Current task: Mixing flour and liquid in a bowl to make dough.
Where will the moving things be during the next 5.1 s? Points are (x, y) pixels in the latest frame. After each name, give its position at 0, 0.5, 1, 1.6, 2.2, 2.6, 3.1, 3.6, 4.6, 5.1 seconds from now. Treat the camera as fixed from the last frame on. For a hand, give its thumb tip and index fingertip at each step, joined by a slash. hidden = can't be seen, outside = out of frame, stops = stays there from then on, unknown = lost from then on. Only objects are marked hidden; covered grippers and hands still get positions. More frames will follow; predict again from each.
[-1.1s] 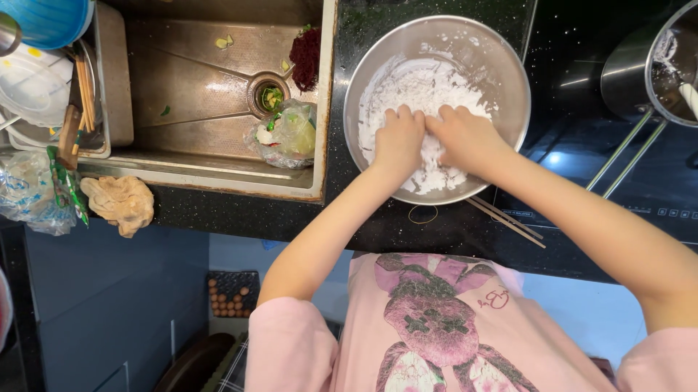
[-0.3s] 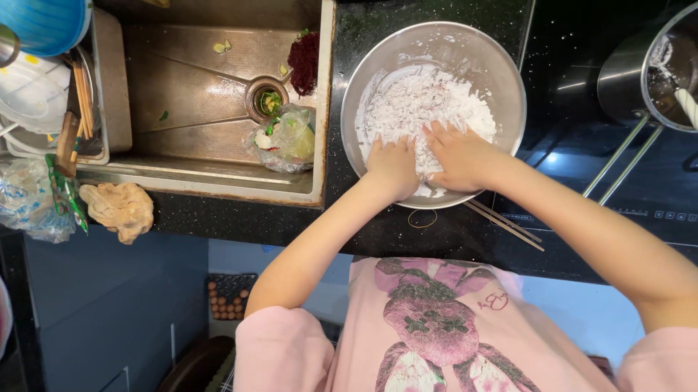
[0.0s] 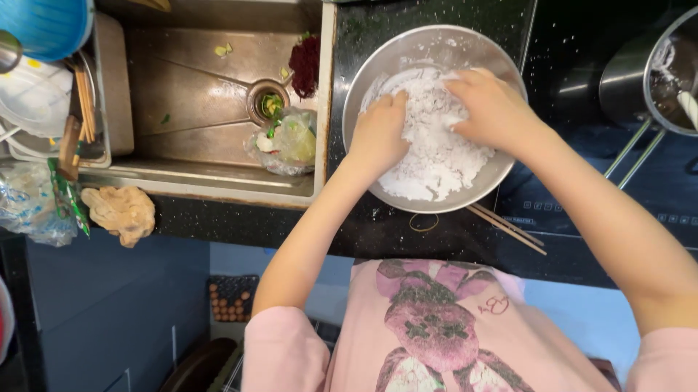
left hand: (404, 142)/(407, 94) (405, 147)/(416, 110) (419, 196)/(410, 159) (396, 133)/(409, 104) (412, 144)/(418, 116) (396, 144)/(405, 136) (399, 142)/(408, 133) (397, 142)/(406, 117) (412, 141)/(406, 111) (413, 141)/(406, 114)
right hand: (453, 129)/(445, 85) (454, 152)/(438, 109) (436, 201)/(434, 158) (458, 124)/(449, 106) (450, 145)/(437, 112) (472, 144)/(466, 128) (460, 141)/(454, 125) (465, 143)/(463, 128) (457, 144)/(457, 118) (458, 145)/(455, 121)

